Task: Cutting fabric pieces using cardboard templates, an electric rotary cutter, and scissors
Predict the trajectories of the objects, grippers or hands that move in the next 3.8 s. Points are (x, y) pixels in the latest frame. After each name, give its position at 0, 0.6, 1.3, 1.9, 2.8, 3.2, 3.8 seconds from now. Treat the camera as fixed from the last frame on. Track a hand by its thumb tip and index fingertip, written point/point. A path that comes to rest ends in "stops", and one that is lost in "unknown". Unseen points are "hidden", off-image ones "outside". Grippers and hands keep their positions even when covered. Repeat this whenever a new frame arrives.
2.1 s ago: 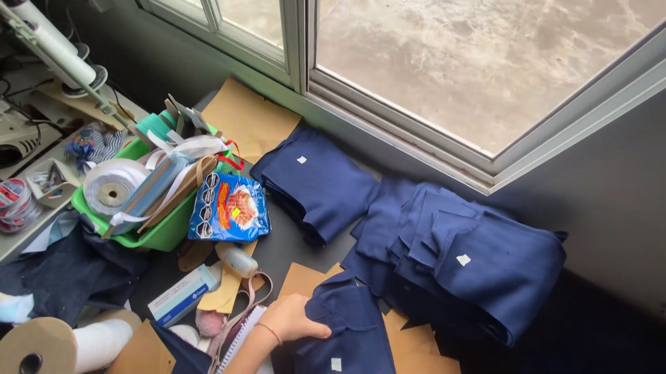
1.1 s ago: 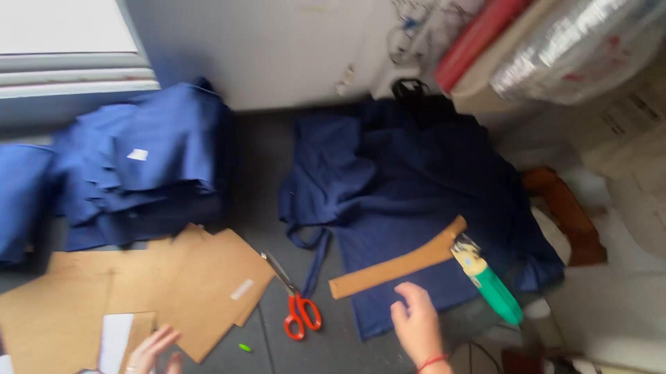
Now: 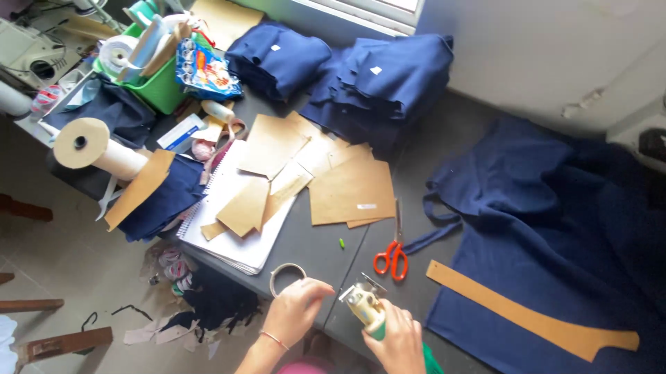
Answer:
green electric rotary cutter: (383, 326) (351, 287) (365, 308) stops
long curved cardboard template: (531, 321) (531, 321) (527, 320) (368, 221) (359, 198) stops
long curved cardboard template: (273, 201) (273, 201) (269, 207) (238, 182) (480, 313) outside outside
left hand: (319, 299)/(332, 295) (284, 205)/(284, 188) (281, 203)/(266, 188) (234, 195)/(225, 172) (451, 291)/(458, 280) (495, 306)/(500, 312) (469, 325)/(465, 308)
right hand: (365, 336)/(379, 301) (349, 283)/(362, 265) (454, 292)/(455, 266) (318, 213)/(312, 206) outside outside outside

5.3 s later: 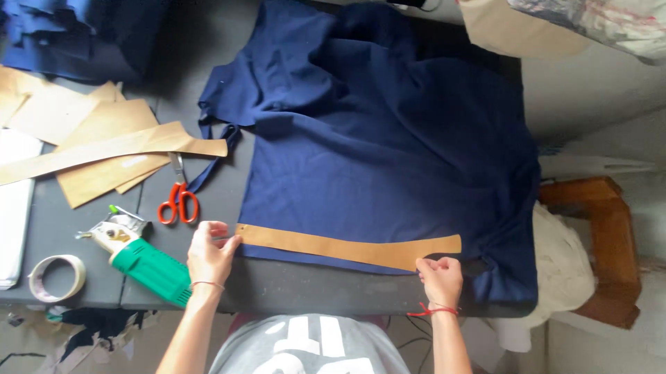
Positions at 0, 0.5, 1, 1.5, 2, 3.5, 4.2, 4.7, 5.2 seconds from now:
small green chalk: (112, 209) (112, 209) (112, 209) (135, 184) (160, 155) (378, 244) (455, 230) (457, 250) hidden
left hand: (238, 239)/(225, 231) (239, 238)/(224, 227) (171, 206)/(172, 198) (108, 203)/(105, 205) (188, 189)/(180, 189) (381, 248)/(390, 246) (443, 244)/(457, 241) (412, 257)/(442, 241) (410, 265)/(447, 239)
right hand: (419, 263)/(436, 264) (419, 264)/(434, 266) (407, 256)/(419, 264) (376, 250)/(384, 251) (335, 248)/(339, 248) (391, 247)/(391, 240) (462, 231)/(464, 227) (460, 253)/(463, 250) (425, 267)/(433, 263)

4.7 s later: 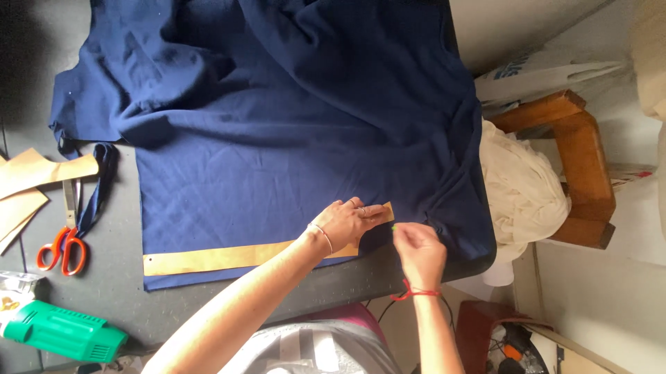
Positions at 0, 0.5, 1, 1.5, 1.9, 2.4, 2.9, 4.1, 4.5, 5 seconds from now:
left hand: (353, 241)/(380, 218) (349, 253)/(383, 217) (348, 250)/(383, 209) (361, 249)/(371, 241) (343, 257)/(354, 252) (169, 288)/(159, 279) (205, 303)/(162, 272) (301, 291)/(294, 252) (251, 284)/(244, 276) (130, 277)/(137, 277)
right hand: (395, 232)/(398, 227) (361, 255)/(367, 250) (374, 229)/(386, 222) (370, 215)/(380, 208) (387, 204)/(399, 198) (177, 254)/(165, 253) (174, 261)/(166, 261) (315, 239)/(306, 240) (316, 236)/(309, 235) (137, 287)/(129, 288)

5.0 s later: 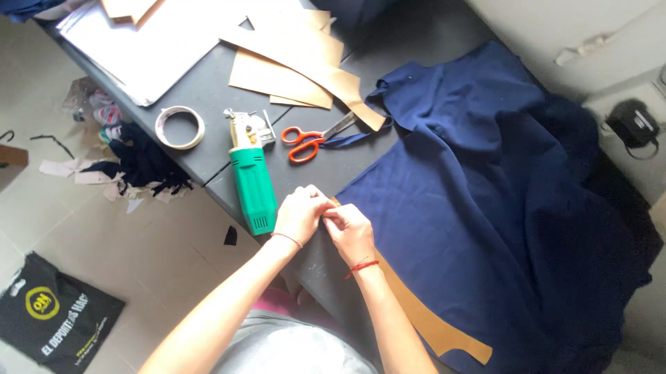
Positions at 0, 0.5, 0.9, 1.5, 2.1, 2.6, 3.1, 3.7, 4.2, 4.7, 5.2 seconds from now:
green electric rotary cutter: (253, 179) (253, 179) (253, 179) (253, 179) (253, 179) (253, 179) (253, 179) (262, 171) outside outside outside
long curved cardboard template: (404, 297) (404, 297) (404, 297) (404, 297) (396, 292) (458, 229) (411, 210) (411, 210) (411, 210) (405, 215) (392, 214)
small green chalk: hidden hidden hidden hidden (472, 307) (456, 288) stops
left hand: (326, 207)/(327, 211) (326, 207)/(333, 210) (326, 210)/(336, 211) (330, 212)/(341, 215) (354, 254)/(362, 235) (421, 193)/(418, 199) (303, 182)/(329, 181) (253, 160)/(265, 166) (407, 273)/(428, 270) (443, 285)/(449, 279) (425, 333)/(440, 341)
right hand: (327, 219)/(326, 216) (372, 272)/(367, 273) (418, 330)/(414, 329) (422, 337)/(419, 335) (475, 313)/(478, 309) (480, 315)/(480, 305) (280, 208)/(290, 192) (255, 196)/(287, 176) outside outside outside

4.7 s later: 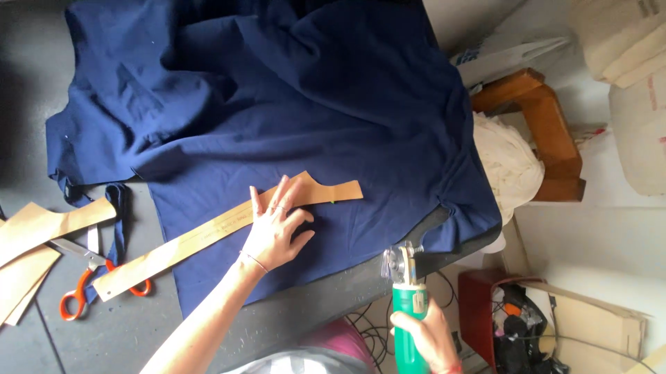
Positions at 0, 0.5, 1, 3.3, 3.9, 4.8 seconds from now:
green electric rotary cutter: (408, 310) (405, 297) (390, 283) (458, 177) (429, 180) (379, 219)
left hand: (310, 231)/(307, 223) (343, 272)/(355, 264) (339, 269)/(350, 262) (420, 305)/(406, 302) (383, 293)/(382, 264) (375, 293)/(377, 289)
right hand: (395, 318)/(400, 305) (386, 295)/(395, 291) (383, 247)/(378, 263) (473, 199)/(448, 171) (455, 198)/(430, 184) (394, 254)/(374, 238)

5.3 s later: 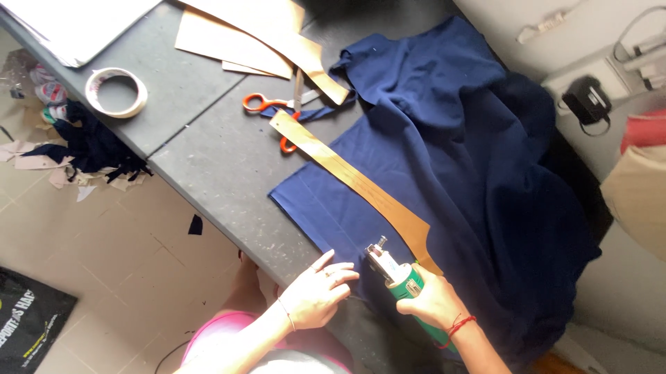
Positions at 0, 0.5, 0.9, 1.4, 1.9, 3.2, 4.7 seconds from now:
green electric rotary cutter: (404, 283) (367, 240) (340, 205) (340, 217) outside (431, 351) (388, 305)
left hand: (333, 296)/(340, 296) (333, 289)/(332, 290) (325, 293)/(332, 289) (320, 306)/(331, 302) (358, 323)/(347, 338) (358, 347)/(375, 315) (345, 343)/(346, 300)
right hand: (401, 308)/(405, 289) (362, 260)/(367, 241) (331, 222)/(339, 210) (329, 240)/(343, 208) outside/(446, 370) outside/(432, 348) (384, 328)/(385, 309)

